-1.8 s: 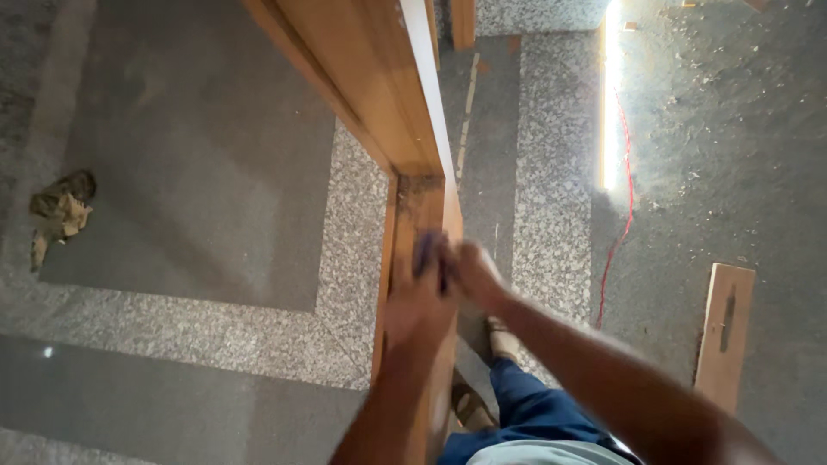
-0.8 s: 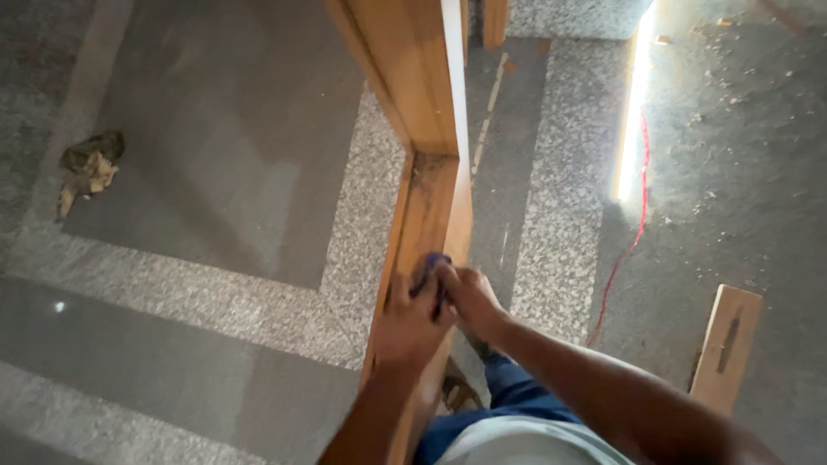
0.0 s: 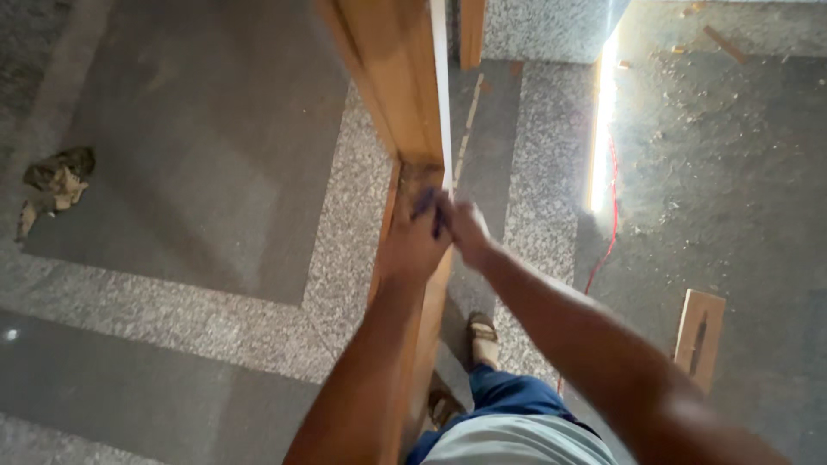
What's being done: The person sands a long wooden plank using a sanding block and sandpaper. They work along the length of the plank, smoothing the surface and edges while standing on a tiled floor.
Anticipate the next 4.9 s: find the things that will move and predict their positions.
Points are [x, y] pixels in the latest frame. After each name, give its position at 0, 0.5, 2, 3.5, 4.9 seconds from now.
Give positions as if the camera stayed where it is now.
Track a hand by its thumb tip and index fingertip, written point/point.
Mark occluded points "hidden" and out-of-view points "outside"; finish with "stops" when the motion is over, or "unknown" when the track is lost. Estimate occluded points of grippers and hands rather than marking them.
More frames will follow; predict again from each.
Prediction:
small blue and red hand plane: [429, 213] [432, 251] [409, 326] [434, 205] [383, 438]
left hand: [448, 237]/[436, 214] [448, 264]/[438, 227] [430, 346]/[416, 316] [454, 223]/[437, 199] [400, 454]/[383, 420]
right hand: [438, 197]/[429, 227] [441, 232]/[441, 261] [422, 310]/[423, 323] [444, 196]/[438, 227] [441, 369]/[417, 335]

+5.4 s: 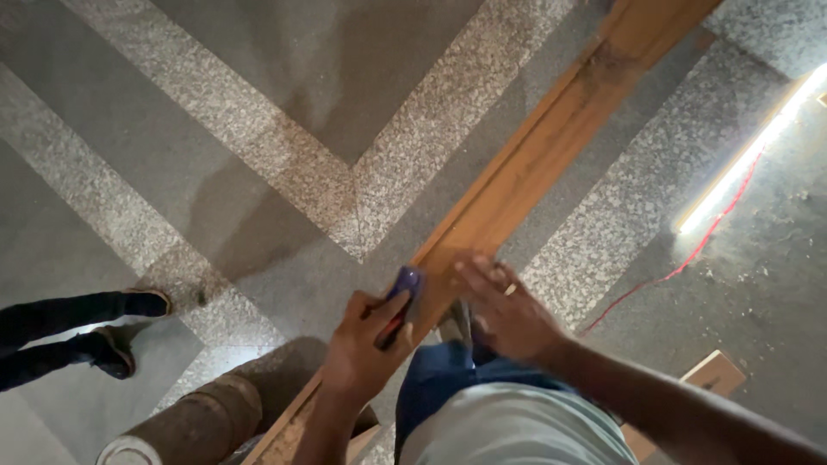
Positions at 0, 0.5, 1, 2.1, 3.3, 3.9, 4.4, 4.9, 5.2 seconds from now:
small blue and red hand plane: [398, 307] [357, 382] [370, 397] [364, 392] [474, 276] [495, 249] [536, 205] [527, 155] [429, 246]
left hand: [411, 328]/[405, 294] [368, 404]/[363, 368] [376, 423]/[375, 388] [365, 427]/[368, 393] [478, 302]/[470, 248] [507, 266]/[494, 214] [562, 213]/[547, 157] [544, 168]/[530, 127] [439, 259]/[427, 225]
right hand: [473, 325]/[454, 277] [438, 369]/[420, 323] [452, 350]/[438, 304] [381, 378]/[384, 387] [489, 255]/[469, 278] [513, 231]/[498, 251] [558, 181]/[537, 211] [609, 143]/[603, 141] [561, 224]/[561, 173]

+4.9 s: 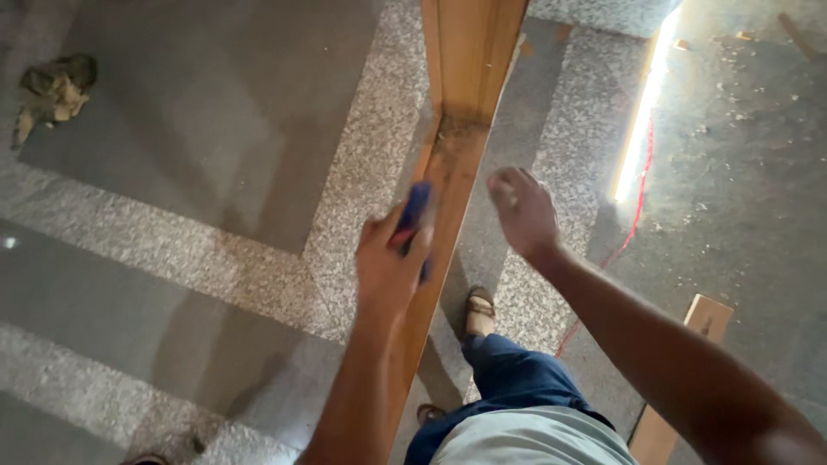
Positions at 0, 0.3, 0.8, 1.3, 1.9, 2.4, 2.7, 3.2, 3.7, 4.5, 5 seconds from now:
small blue and red hand plane: [412, 225] [364, 336] [353, 456] outside outside outside outside [589, 436] [557, 306] [592, 362] outside
left hand: [431, 232]/[405, 199] [378, 344]/[355, 316] [371, 462]/[336, 436] outside outside outside outside [598, 421]/[565, 451] [563, 293]/[537, 328] [593, 345]/[575, 383] outside
right hand: [483, 184]/[481, 180] [478, 265]/[456, 222] [438, 352]/[412, 302] [420, 439]/[371, 417] outside [426, 463]/outside [431, 426]/outside [467, 321]/[418, 348] [481, 274]/[446, 307] [462, 369]/[424, 406] outside

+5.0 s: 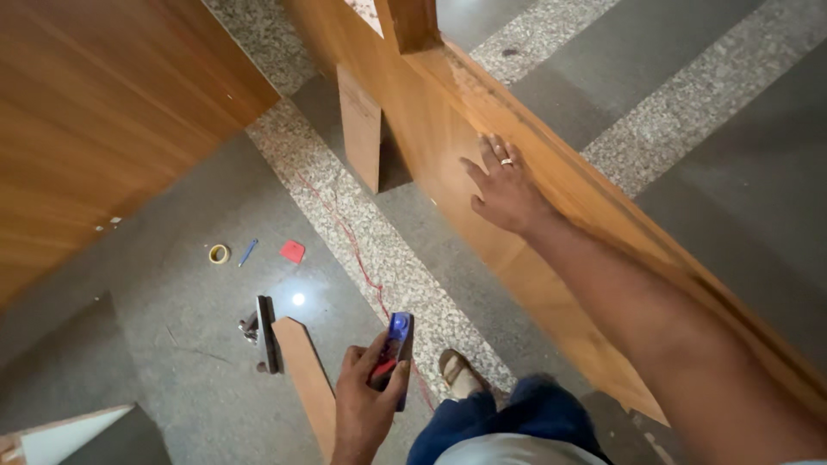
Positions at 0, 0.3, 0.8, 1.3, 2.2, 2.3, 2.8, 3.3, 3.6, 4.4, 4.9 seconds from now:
small blue and red hand plane: [393, 355] [379, 310] [366, 181] [428, 96] [466, 84] [469, 85] [472, 105] [489, 136] [511, 154] [546, 191] [559, 206]
left hand: [407, 365]/[388, 331] [389, 320]/[374, 290] [371, 190]/[359, 158] [427, 96]/[434, 94] [451, 96]/[479, 70] [453, 96]/[482, 69] [455, 112]/[490, 93] [470, 141]/[506, 126] [492, 160]/[529, 144] [525, 195]/[566, 182] [538, 209]/[578, 198]
right hand: [474, 199]/[464, 158] [447, 165]/[438, 124] [413, 144]/[407, 106] [428, 155]/[437, 118] [427, 142]/[459, 121] [428, 141]/[462, 125] [454, 158]/[485, 151] [475, 185]/[514, 175] [515, 222]/[557, 213] [566, 276]/[629, 276] [607, 311]/[672, 314]

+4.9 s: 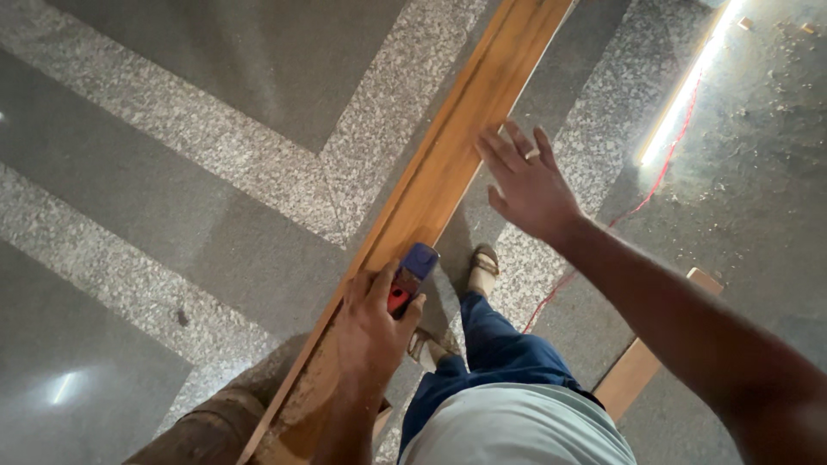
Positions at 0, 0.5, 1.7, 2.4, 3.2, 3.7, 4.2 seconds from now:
small blue and red hand plane: [410, 280] [421, 265] [501, 129] [512, 106] [495, 139] [545, 26] [438, 204]
left hand: [421, 302]/[394, 263] [430, 288]/[404, 248] [509, 152]/[488, 105] [523, 128]/[500, 80] [514, 148]/[490, 100] [548, 52]/outside [453, 219]/[429, 179]
right hand: [491, 196]/[479, 144] [501, 194]/[492, 142] [511, 111]/[490, 129] [527, 91]/[502, 106] [512, 115]/[492, 136] [577, 14]/[564, 29] [533, 137]/[520, 88]

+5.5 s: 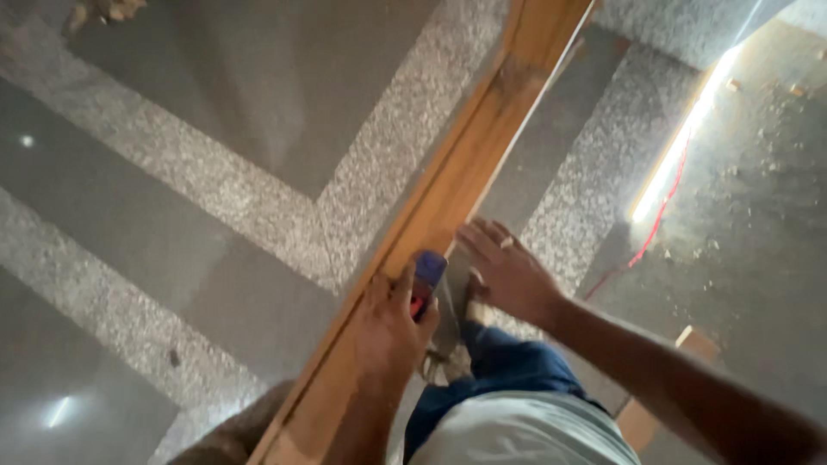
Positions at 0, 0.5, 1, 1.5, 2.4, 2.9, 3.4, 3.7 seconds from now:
small blue and red hand plane: [424, 284] [437, 263] [439, 268] [448, 247] [407, 245] [418, 312] [481, 191] [531, 119]
left hand: [436, 306]/[410, 264] [451, 277]/[428, 234] [454, 282]/[432, 235] [464, 260]/[445, 210] [425, 254]/[403, 220] [432, 326]/[402, 292] [496, 204]/[475, 156] [537, 157]/[511, 117]
right hand: [471, 286]/[459, 240] [453, 239]/[443, 252] [459, 243]/[450, 254] [464, 230]/[457, 235] [522, 190]/[521, 141] [506, 207]/[494, 157] [499, 176]/[500, 188] [543, 109]/[541, 118]

